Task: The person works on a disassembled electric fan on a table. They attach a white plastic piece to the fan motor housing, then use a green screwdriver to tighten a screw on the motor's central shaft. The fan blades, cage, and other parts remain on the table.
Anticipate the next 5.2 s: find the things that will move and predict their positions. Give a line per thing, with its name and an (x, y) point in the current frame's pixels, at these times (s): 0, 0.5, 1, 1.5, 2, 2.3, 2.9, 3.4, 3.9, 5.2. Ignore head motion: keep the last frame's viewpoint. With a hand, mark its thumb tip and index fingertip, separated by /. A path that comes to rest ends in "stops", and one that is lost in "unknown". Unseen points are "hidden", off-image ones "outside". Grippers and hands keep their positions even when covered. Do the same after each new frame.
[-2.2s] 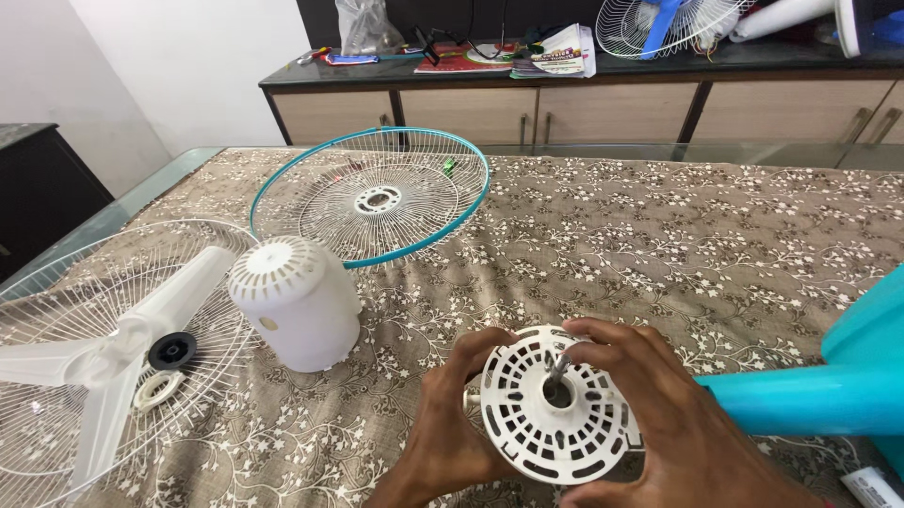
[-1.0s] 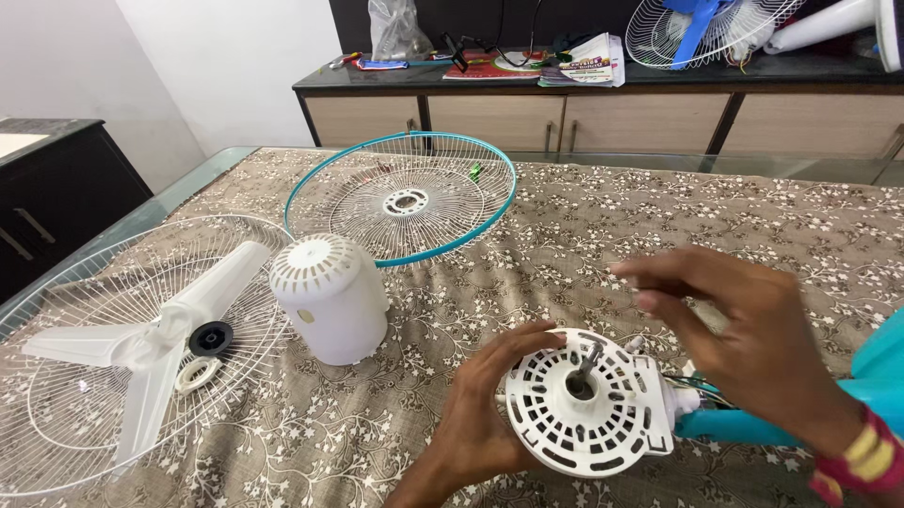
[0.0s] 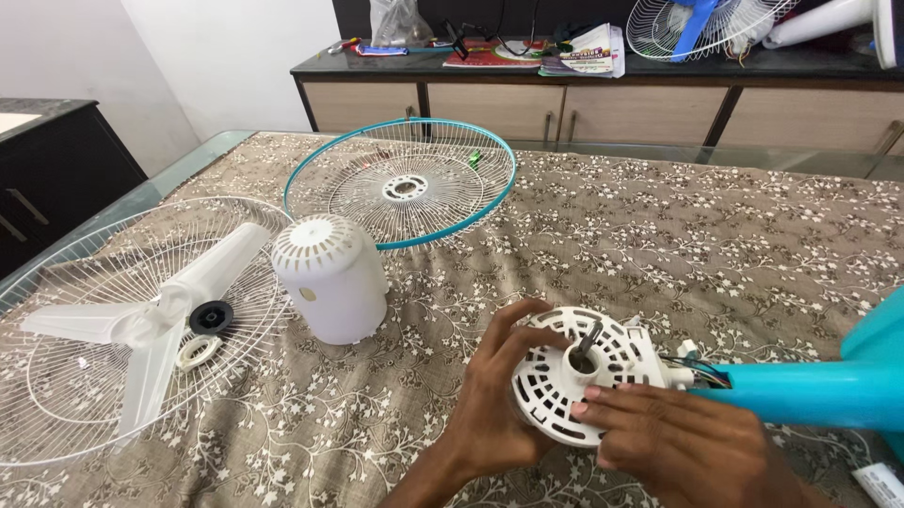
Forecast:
white perforated motor cover plate: (579, 375) (592, 391) (596, 401) (591, 400) (590, 396) (591, 397) (588, 400) (594, 406) (596, 404) (600, 397)
teal fan body with motor: (777, 394) (795, 406) (789, 412) (788, 414) (785, 412) (783, 411) (805, 402) (705, 420) (723, 422) (725, 419)
left hand: (579, 432)/(567, 341) (580, 454)/(567, 359) (590, 438)/(546, 336) (588, 429)/(544, 330) (592, 431)/(565, 348) (585, 435)/(567, 350) (588, 436)/(565, 347) (586, 441)/(565, 345) (589, 443)/(560, 341) (592, 441)/(552, 334)
right hand: (608, 457)/(606, 439) (621, 468)/(620, 458) (620, 507)/(603, 480) outside/(579, 486) outside/(573, 481) outside/(571, 481) (665, 395)/(671, 391) (603, 370)/(594, 346) (594, 374)/(592, 348) (595, 364)/(594, 346)

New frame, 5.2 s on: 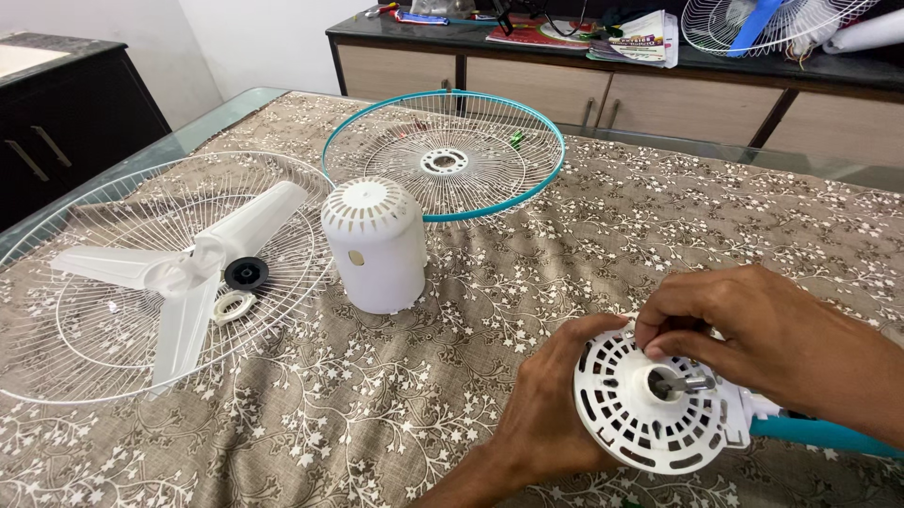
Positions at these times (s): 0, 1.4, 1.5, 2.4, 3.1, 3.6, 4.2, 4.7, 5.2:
white perforated motor cover plate: (657, 395) (654, 394) (654, 395) (656, 385) (657, 380) (654, 368) (658, 378) (657, 375) (651, 383)
teal fan body with motor: (805, 432) hidden hidden (856, 393) (811, 417) (871, 432) (856, 438) (835, 434) outside
left hand: (643, 439)/(613, 325) (638, 433)/(606, 308) (637, 429)/(608, 318) (653, 438)/(617, 317) (641, 432)/(624, 324) (644, 430)/(612, 306) (645, 431)/(603, 318) (630, 419)/(597, 330) (630, 425)/(594, 317)
right hand: (653, 361)/(651, 342) (663, 381)/(644, 330) (660, 371)/(645, 327) (667, 474)/(649, 310) outside/(738, 350) outside (606, 487)/(583, 455) (781, 339)/(767, 313) (625, 368)/(617, 343)

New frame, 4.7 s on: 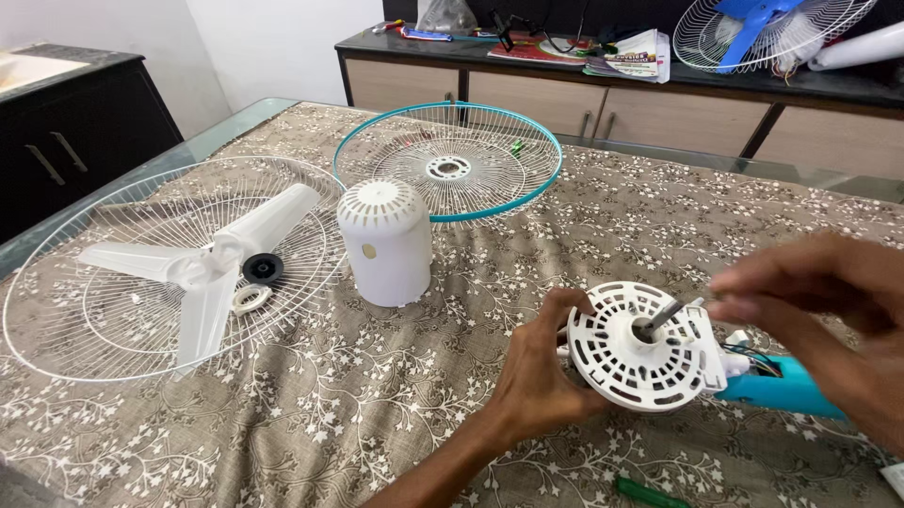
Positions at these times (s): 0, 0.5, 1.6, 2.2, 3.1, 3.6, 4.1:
teal fan body with motor: (791, 388) (867, 365) hidden (814, 374) (828, 380) stops
right hand: (744, 306)/(732, 284) (613, 337)/(605, 315) (683, 364)/(606, 307) (619, 341)/(599, 311) (633, 345)/(617, 304) (642, 352)/(621, 321) (623, 341)/(635, 322)

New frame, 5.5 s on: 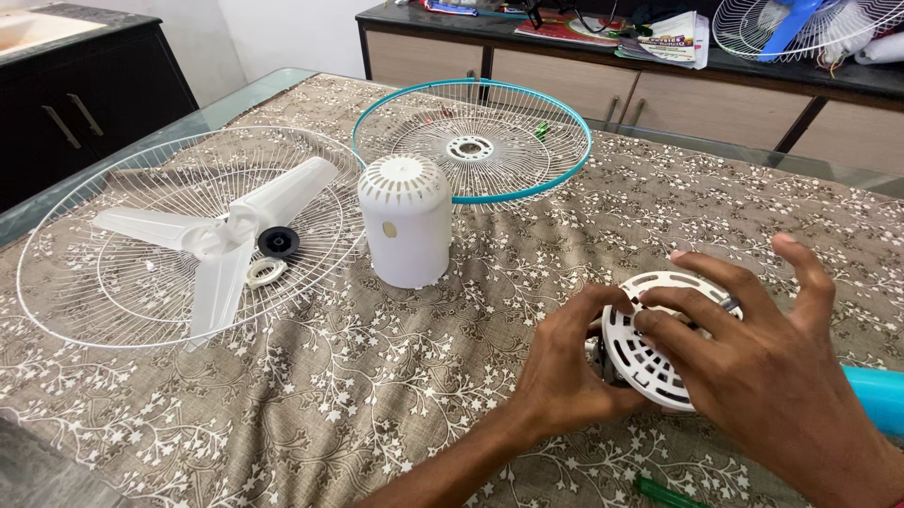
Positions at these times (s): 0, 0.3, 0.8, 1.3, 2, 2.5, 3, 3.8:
white perforated motor cover plate: (670, 341) (672, 336) (670, 341) (672, 343) (674, 344) (668, 361) stops
left hand: (653, 390)/(625, 304) (655, 396)/(621, 301) (646, 389)/(629, 299) (647, 386)/(640, 278) (675, 434)/(640, 308) (674, 437)/(646, 330) (669, 437)/(643, 326) (676, 441)/(644, 318)
right hand: (668, 360)/(651, 327) (673, 361)/(665, 327) (646, 348)/(661, 328) (666, 358)/(661, 329) (658, 370)/(653, 334) (680, 361)/(677, 314) (666, 381)/(657, 340) (657, 370)/(659, 337)

